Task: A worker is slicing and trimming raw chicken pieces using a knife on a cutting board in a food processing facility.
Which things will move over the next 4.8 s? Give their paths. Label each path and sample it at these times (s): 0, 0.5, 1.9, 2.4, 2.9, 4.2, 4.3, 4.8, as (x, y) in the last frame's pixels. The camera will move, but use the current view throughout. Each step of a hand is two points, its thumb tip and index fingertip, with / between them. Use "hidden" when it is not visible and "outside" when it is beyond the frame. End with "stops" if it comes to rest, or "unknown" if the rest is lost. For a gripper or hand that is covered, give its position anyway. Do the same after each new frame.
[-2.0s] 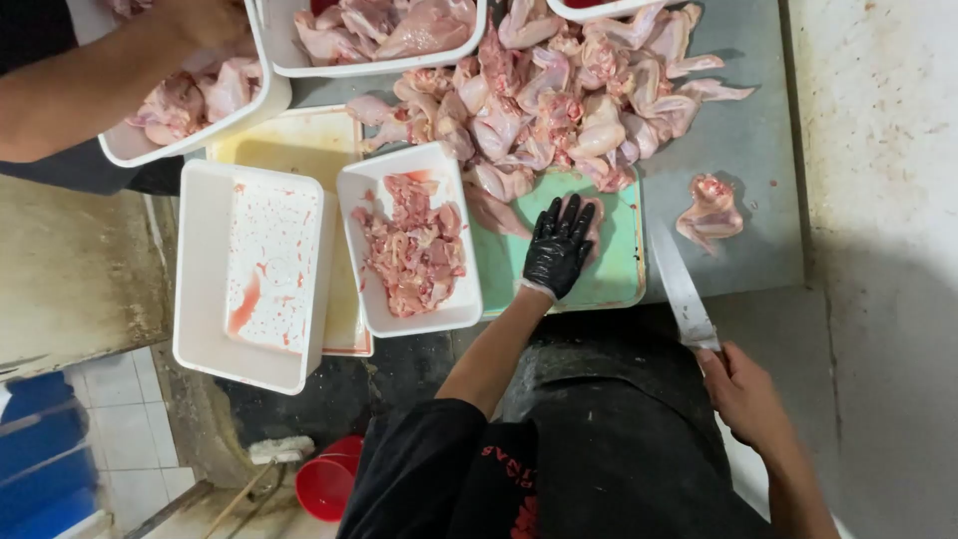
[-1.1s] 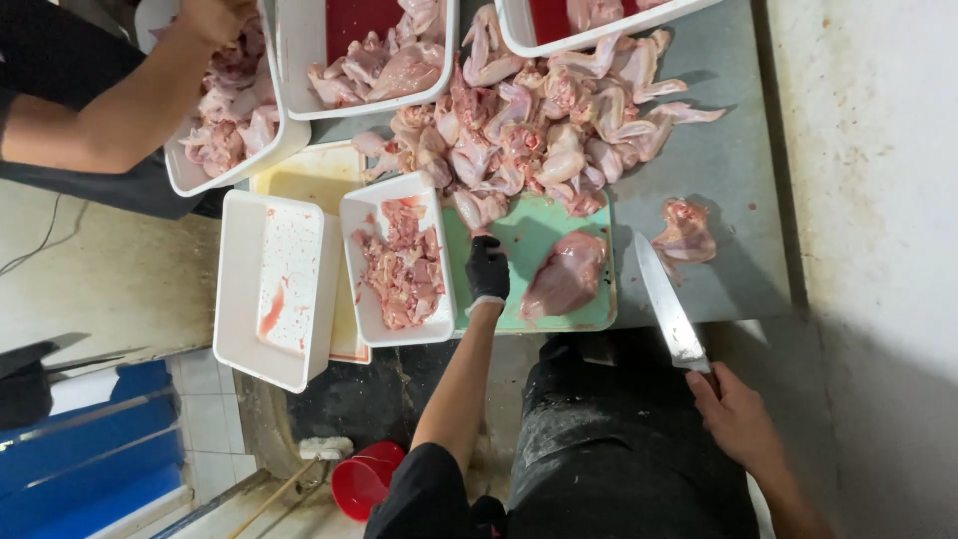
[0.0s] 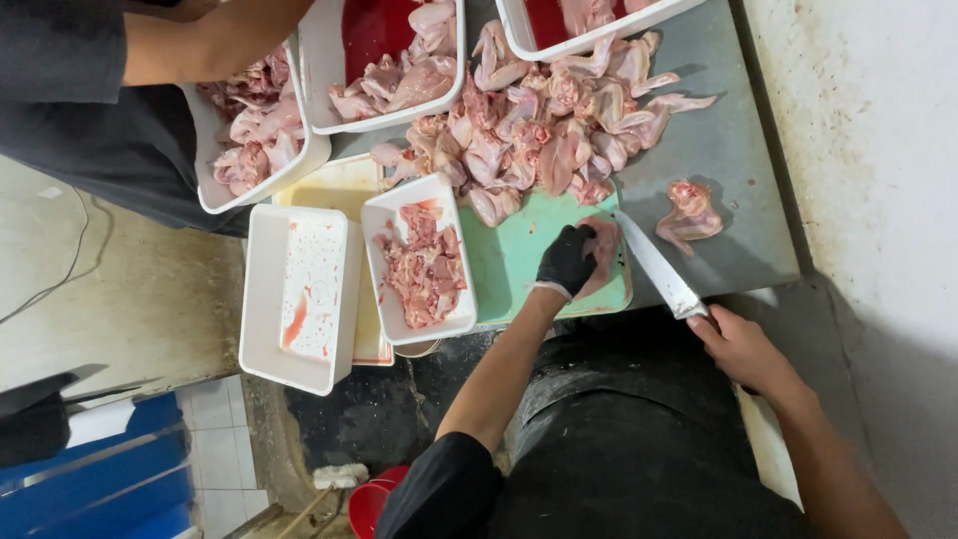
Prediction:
large kitchen knife: (662, 274) (649, 297) (624, 328) (643, 278) (664, 277) (604, 281) (600, 295) (593, 291)
boneless chicken breast: (597, 252) (593, 256) (554, 272) (554, 272) (589, 248) (600, 253) stops
left hand: (593, 255)/(594, 232) (593, 255)/(592, 247) (485, 232)/(487, 229) (424, 264)/(429, 256) (593, 253)/(603, 225) (589, 277)/(608, 243) stops
right hand: (691, 319)/(704, 344) (675, 326)/(691, 351) (664, 353)/(689, 370) (672, 322)/(688, 345) (689, 322)/(699, 346) (603, 303)/(600, 329) (600, 314)/(598, 342) (597, 315)/(595, 332)

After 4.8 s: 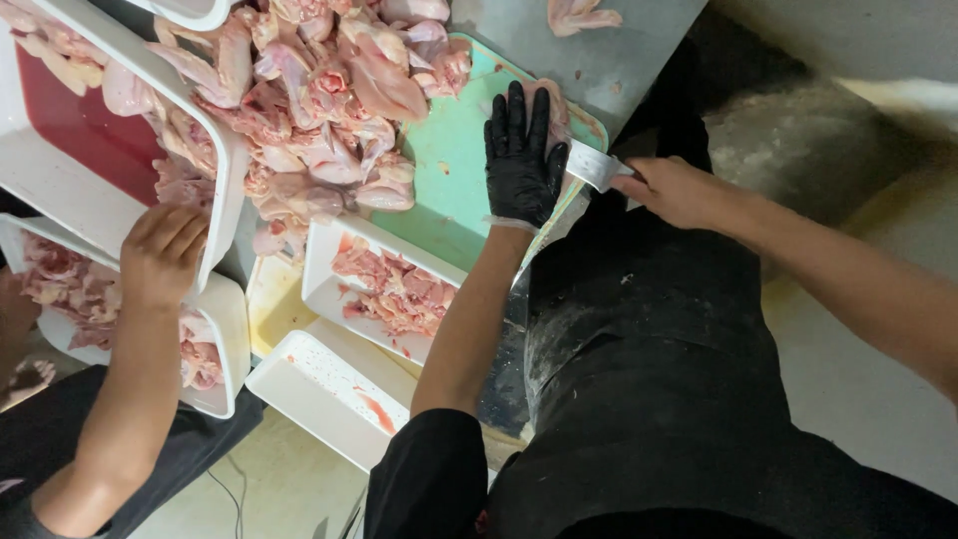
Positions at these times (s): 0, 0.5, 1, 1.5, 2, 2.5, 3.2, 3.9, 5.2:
large kitchen knife: (584, 163) (578, 180) (587, 198) (566, 215) (569, 282) (590, 207) (598, 125) (601, 169) (577, 202)
boneless chicken breast: (543, 123) (550, 125) (552, 131) (548, 132) (541, 178) (541, 178) (560, 135) (549, 133) (549, 131)
thin chicken breast slice: hidden hidden hidden hidden (543, 97) (368, 119) (326, 92) stops
left hand: (564, 143)/(543, 95) (576, 145)/(552, 96) (576, 148)/(549, 96) (594, 146)/(549, 89) (528, 125)/(507, 91) (336, 141)/(333, 120) (576, 154)/(550, 103) (574, 160)/(550, 110) (591, 158)/(549, 99)
right hand: (613, 183)/(628, 200) (597, 200)/(614, 210) (617, 219)/(637, 231) (586, 232)/(603, 243) (619, 299)/(630, 301) (648, 243)/(652, 252) (634, 161)/(648, 192) (626, 188)/(655, 216) (591, 219)/(608, 223)

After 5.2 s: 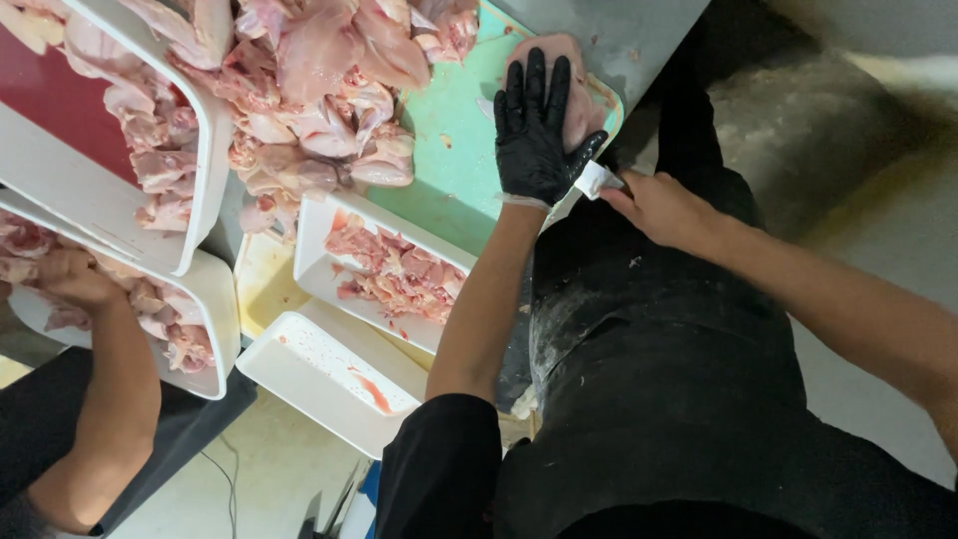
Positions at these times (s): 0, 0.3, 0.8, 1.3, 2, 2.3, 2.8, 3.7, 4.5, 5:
large kitchen knife: (590, 177) (589, 214) (611, 251) (582, 182) (567, 244) (579, 259) (618, 129) (587, 80) (610, 162) (586, 159)
boneless chicken breast: (566, 97) (568, 93) (547, 152) (547, 152) (547, 152) (547, 152) (547, 152) (557, 93) (572, 98) (559, 99)
thin chicken breast slice: hidden hidden (505, 104) (461, 133) (415, 160) (290, 90) (331, 59) stops
left hand: (605, 128)/(564, 62) (591, 111)/(564, 56) (487, 105)/(480, 78) (441, 133)/(427, 123) (382, 176)/(369, 168) (315, 147)/(287, 138) (528, 133)/(492, 91) (590, 123)/(558, 64) (595, 133)/(565, 71) (593, 131)/(551, 68)
right hand: (604, 195)/(621, 200) (626, 241)/(635, 247) (660, 272)/(668, 270) (628, 217)/(657, 237) (611, 262)/(640, 272) (629, 273)/(655, 283) (664, 175)/(691, 203) (618, 129)/(640, 159) (633, 191)/(642, 206) (587, 173)/(603, 184)

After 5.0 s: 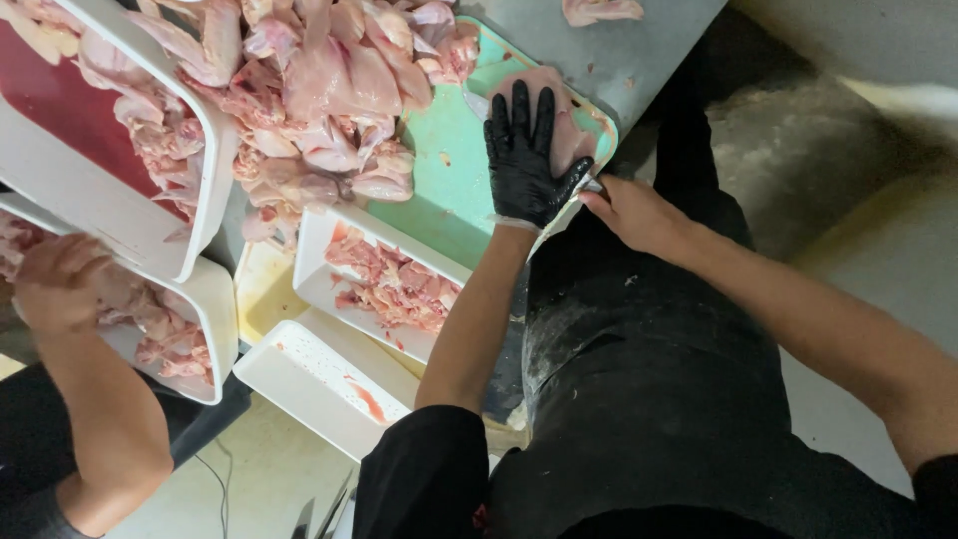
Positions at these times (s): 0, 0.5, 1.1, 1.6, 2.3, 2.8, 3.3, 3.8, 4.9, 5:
large kitchen knife: (582, 181) (586, 211) (576, 248) (578, 282) (540, 183) (563, 202) outside hidden (627, 118) (627, 112)
boneless chicken breast: (554, 127) (555, 130) (558, 141) (543, 192) (543, 192) (543, 192) (543, 192) (543, 192) (569, 118) (568, 117)
thin chicken breast slice: hidden hidden hidden (494, 93) (447, 136) (283, 15) (318, 45) stops
left hand: (589, 154)/(548, 94) (600, 155)/(555, 95) (593, 141)/(549, 89) (475, 115)/(477, 105) (427, 144)/(424, 124) (365, 99)/(312, 42) (570, 202)/(558, 162) (559, 208)/(538, 170) (585, 136)/(548, 77) (586, 138)/(549, 76)
right hand: (583, 196)/(598, 205) (607, 230)/(619, 241) (607, 274)/(616, 282) (630, 299)/(644, 298) (566, 215)/(592, 236) (613, 273)/(621, 301) outside unknown

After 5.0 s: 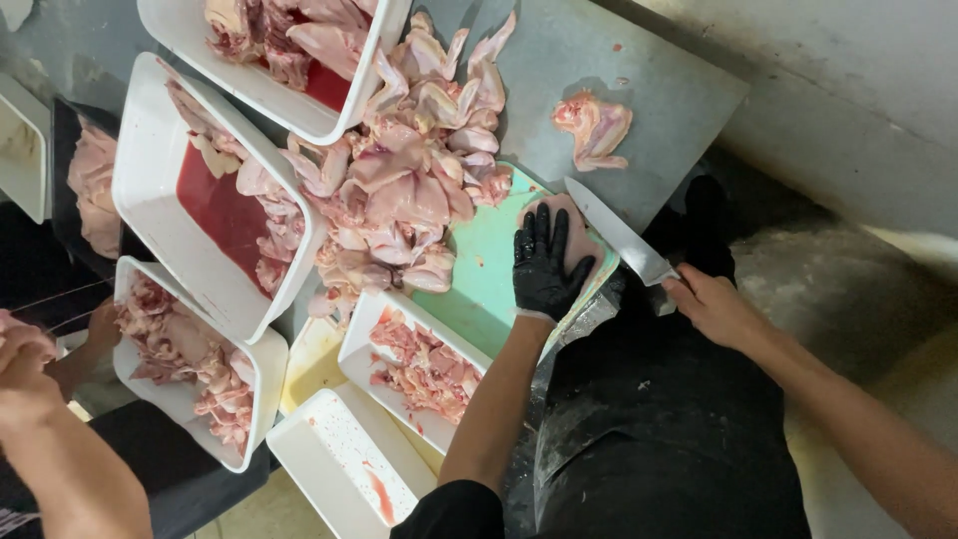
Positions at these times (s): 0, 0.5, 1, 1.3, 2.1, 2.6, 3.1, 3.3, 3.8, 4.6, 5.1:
large kitchen knife: (624, 241) (588, 214) (591, 235) (617, 278) (592, 292) (593, 309) (571, 308) (577, 330) (588, 396) (570, 286) (558, 337)
boneless chicken breast: (569, 240) (563, 235) (564, 232) (567, 235) (557, 233) (557, 236) (555, 237) (553, 238) (562, 267) (552, 259) (552, 259)
thin chicken breast slice: hidden hidden hidden hidden hidden hidden hidden hidden (548, 222) (487, 272) (462, 283)
left hand: (593, 258)/(563, 212) (594, 260)/(564, 212) (592, 260)/(567, 213) (597, 265)/(573, 217) (600, 267)/(559, 211) (605, 273)/(563, 213) (603, 276)/(565, 216) (603, 273)/(563, 215) (543, 252)/(539, 225) (468, 228)/(466, 234) (429, 244)/(425, 246)
right hand: (663, 279)/(674, 300) (613, 248)/(628, 274) (612, 262)/(627, 284) (631, 294)/(650, 322) (600, 303)/(616, 314) (599, 322)/(614, 320) (575, 314)/(591, 329) (595, 346)/(611, 370) (630, 412)/(649, 426) (605, 322)/(622, 345) (588, 369)/(605, 356)

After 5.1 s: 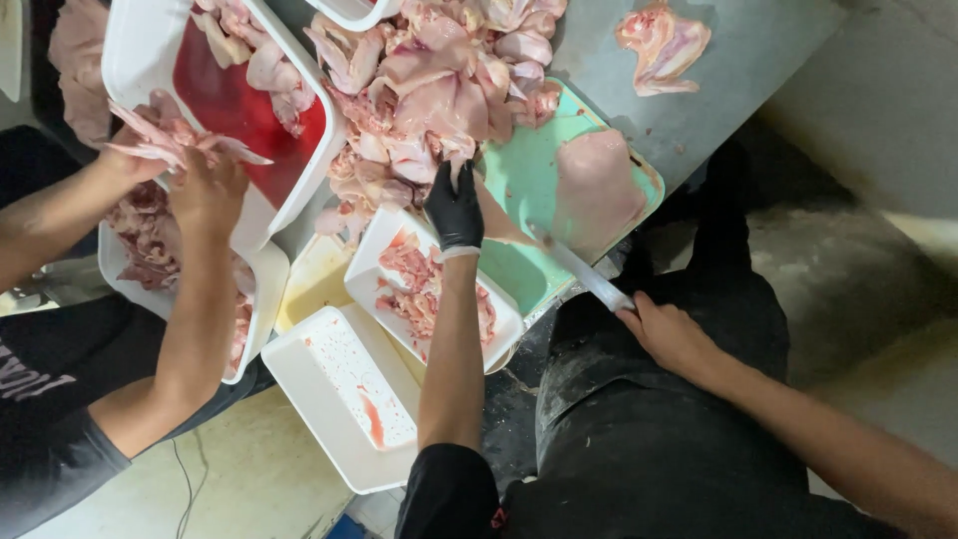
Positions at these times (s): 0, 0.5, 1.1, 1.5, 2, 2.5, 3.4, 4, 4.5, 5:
large kitchen knife: (587, 275) (650, 221) (697, 186) (654, 209) (614, 223) (601, 212) (605, 254) (596, 269) (612, 306) (629, 309)
thin chicken breast slice: (491, 210) (454, 93) stops
left hand: (465, 159)/(458, 162) (551, 144)/(542, 95) (599, 199)/(591, 181) (556, 241)/(545, 227) (588, 209)/(557, 170) (591, 207)/(552, 172) (590, 213)/(549, 178) (588, 211)/(545, 180) (561, 207)/(506, 192) (534, 224)/(525, 219)
right hand: (617, 310)/(632, 300) (673, 273)/(681, 291) (714, 245)/(714, 274) (681, 262)/(690, 280) (639, 266)/(658, 262) (625, 250)/(640, 276) (613, 269)/(630, 291) (598, 277)/(612, 287) (654, 332)/(664, 329) (676, 330)/(686, 328)

